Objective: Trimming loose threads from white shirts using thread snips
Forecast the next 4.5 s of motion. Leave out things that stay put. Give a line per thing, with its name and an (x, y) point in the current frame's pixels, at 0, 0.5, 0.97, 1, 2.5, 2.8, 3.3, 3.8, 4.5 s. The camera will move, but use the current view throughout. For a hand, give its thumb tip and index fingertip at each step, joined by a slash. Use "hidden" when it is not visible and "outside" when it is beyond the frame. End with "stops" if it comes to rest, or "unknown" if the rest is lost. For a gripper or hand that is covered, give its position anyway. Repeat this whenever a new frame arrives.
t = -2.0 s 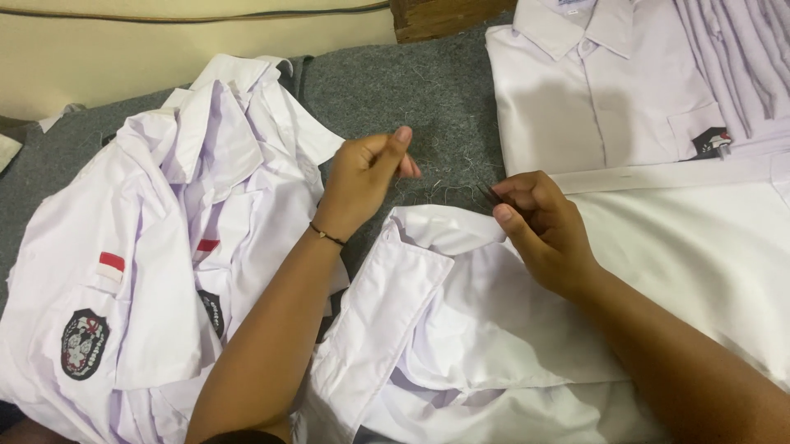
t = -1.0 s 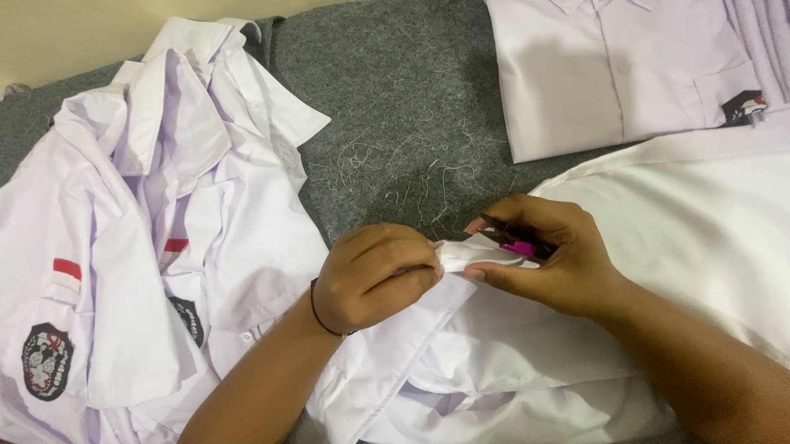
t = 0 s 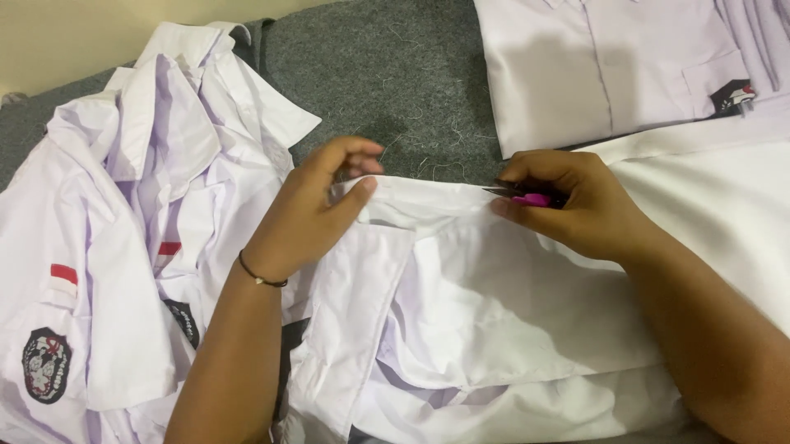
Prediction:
white shirt: (543, 296) (551, 294) (518, 274) (514, 272) (477, 270) (477, 270) (477, 272) (467, 273) (461, 280)
black and pink thread snips: (528, 196) (533, 190) (554, 166) (550, 175) (518, 213) (519, 212) (514, 211) (505, 214) (501, 224)
left hand: (372, 179)/(379, 154) (481, 207)/(476, 207) (453, 201)/(457, 192) (453, 200)/(457, 192) (451, 200)/(452, 185) (445, 194)/(451, 189) (441, 186)/(448, 191) (438, 187)/(450, 186) (442, 192)/(444, 183)
right hand: (496, 204)/(511, 206) (506, 196)/(507, 187) (530, 175)/(531, 192) (528, 182)/(530, 201) (502, 212)/(511, 223) (504, 211)/(514, 224) (502, 213)/(511, 223) (497, 209)/(502, 219) (510, 188)/(466, 230)

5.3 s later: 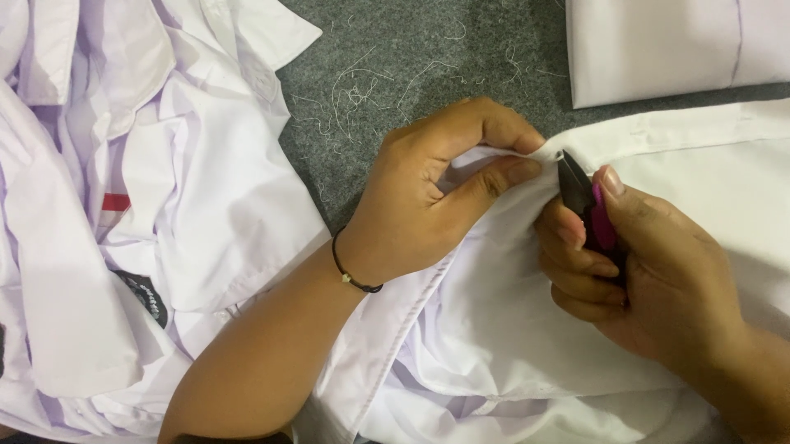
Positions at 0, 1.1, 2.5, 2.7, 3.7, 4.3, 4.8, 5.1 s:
white shirt: (543, 321) (569, 311) (573, 312) (570, 312) (570, 314) (564, 299) stops
black and pink thread snips: (591, 216) (721, 148) (706, 154) (703, 152) (697, 139) (640, 156) (605, 188) (593, 190)
left hand: (527, 160)/(532, 150) (548, 180)/(556, 149) (538, 172)/(552, 114) (550, 182)/(565, 155) (551, 194)/(552, 156) (528, 178)/(525, 163) (520, 180)/(529, 171) (523, 184)/(531, 172)
right hand: (607, 169)/(576, 245) (626, 166)/(673, 152) (583, 176)/(660, 157) (584, 174)/(655, 156) (594, 163)/(654, 146) (636, 173)/(611, 155) (581, 221)/(582, 148) (564, 216)/(573, 152)

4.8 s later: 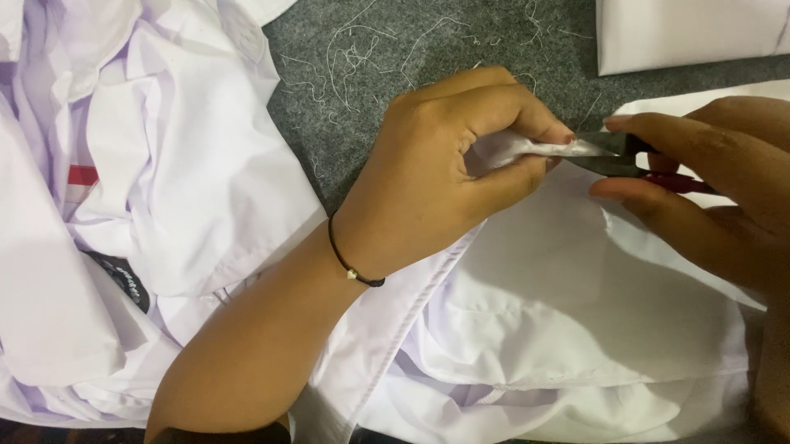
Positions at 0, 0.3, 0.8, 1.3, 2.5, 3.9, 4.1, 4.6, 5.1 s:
white shirt: (592, 290) (592, 291) (591, 292) (596, 294) (605, 299) (610, 298) stops
black and pink thread snips: (639, 165) (627, 168) (616, 169) (617, 165) (675, 109) (677, 157) (711, 145) (659, 162) (637, 157)
left hand: (548, 154)/(561, 144) (551, 159)/(562, 145) (554, 161)/(564, 154) (555, 161)/(561, 150) (516, 66)/outside (580, 145)/(585, 127) (567, 141)/(588, 122) (577, 144)/(587, 133) (577, 151)/(580, 138)
right hand: (608, 203)/(615, 119) (589, 197)/(605, 123) (584, 197)/(599, 130) (585, 190)/(602, 132) (710, 92)/(649, 112) (688, 184)/(653, 133) (656, 173)/(674, 81) (615, 182)/(652, 105) (597, 183)/(622, 114)

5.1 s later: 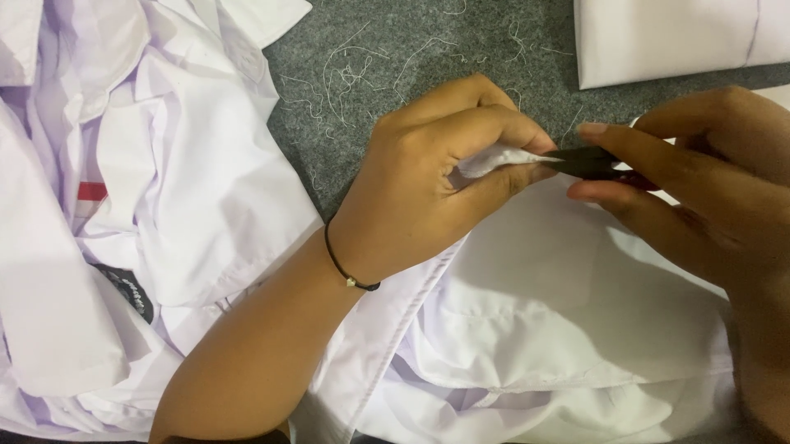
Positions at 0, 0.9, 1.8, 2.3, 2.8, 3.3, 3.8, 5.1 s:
black and pink thread snips: (607, 166) (641, 144) (604, 162) (601, 161) (605, 157) (598, 163) (597, 165) (634, 130)
left hand: (547, 163)/(548, 151) (544, 152)/(547, 133) (544, 154)/(545, 143) (542, 159)/(543, 138) (547, 164)/(544, 140) (550, 168)/(543, 143) (547, 170)/(543, 150) (503, 86)/(536, 111)
right hand: (573, 191)/(591, 128) (605, 178)/(623, 90) (568, 185)/(587, 123) (562, 180)/(589, 126) (567, 169)/(587, 124) (560, 188)/(585, 126) (558, 182)/(583, 133) (626, 150)/(629, 104)

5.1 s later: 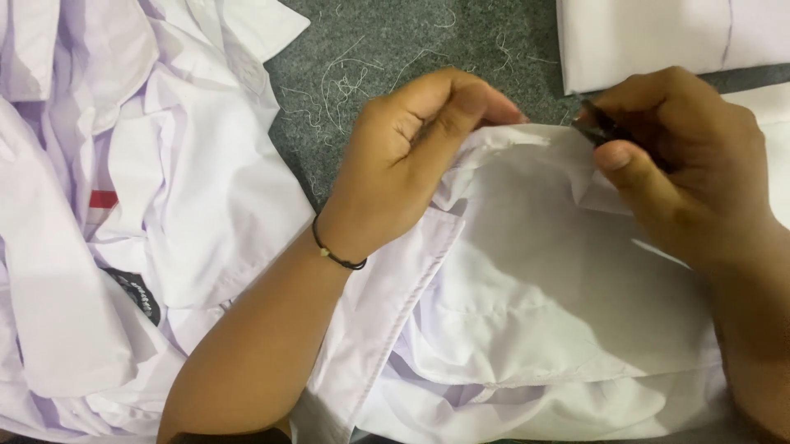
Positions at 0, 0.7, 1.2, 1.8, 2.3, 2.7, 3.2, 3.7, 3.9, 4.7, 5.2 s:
white shirt: (568, 290) (587, 297) (621, 287) (785, 348) (738, 291) (665, 262) (648, 243) (642, 241) (638, 244) (633, 245) (631, 250)
black and pink thread snips: (611, 132) (617, 158) (739, 86) outside outside (697, 197) (685, 207) (678, 208) (675, 208) (680, 202) (694, 206)
left hand: (479, 94)/(514, 116) (510, 142)/(507, 135) (453, 123)/(491, 112) (770, 143)/(755, 90) (671, 159)/(667, 132) (655, 145)/(639, 163) (643, 141)/(631, 157) (643, 145)/(631, 157) (638, 140)/(632, 156) (643, 144)/(643, 151) (646, 168)/(634, 163)
right hand: (603, 150)/(607, 108) (576, 200)/(599, 122) (701, 120)/(696, 44) outside outside (688, 207)/(711, 222) (674, 216)/(694, 226) (671, 218)/(697, 224) (668, 217)/(694, 219) (675, 215)/(703, 213) (709, 163)/(649, 234)

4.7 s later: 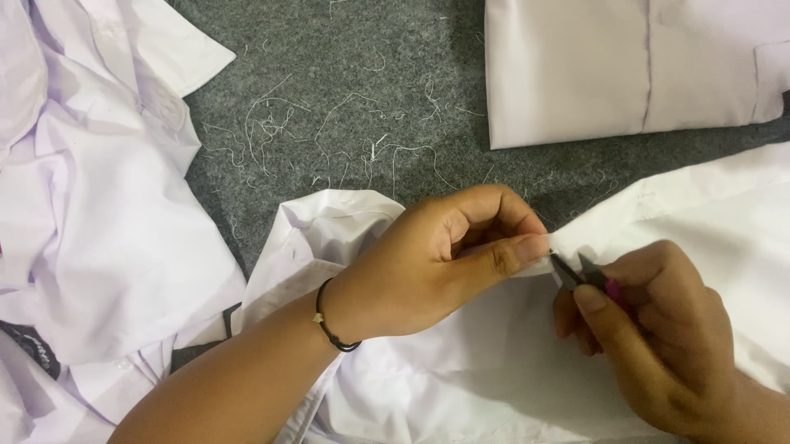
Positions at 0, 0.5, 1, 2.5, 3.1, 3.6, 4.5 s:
white shirt: (525, 358) (528, 356) (531, 357) (543, 364) stops
black and pink thread snips: (597, 284) (605, 295) (625, 275) (639, 285) (665, 240) (630, 265) (609, 279)
left hand: (538, 251)/(545, 248) (547, 268)/(539, 257) (545, 274)/(541, 259) (555, 277)/(557, 248) (554, 286)/(555, 270) (559, 266)/(555, 262) (536, 269)/(546, 273)
right hand: (593, 296)/(617, 298) (618, 255)/(565, 317) (631, 240)/(609, 300) (580, 254)/(590, 272) (618, 233)/(619, 250) (600, 278)/(621, 223) (575, 286)/(606, 259)

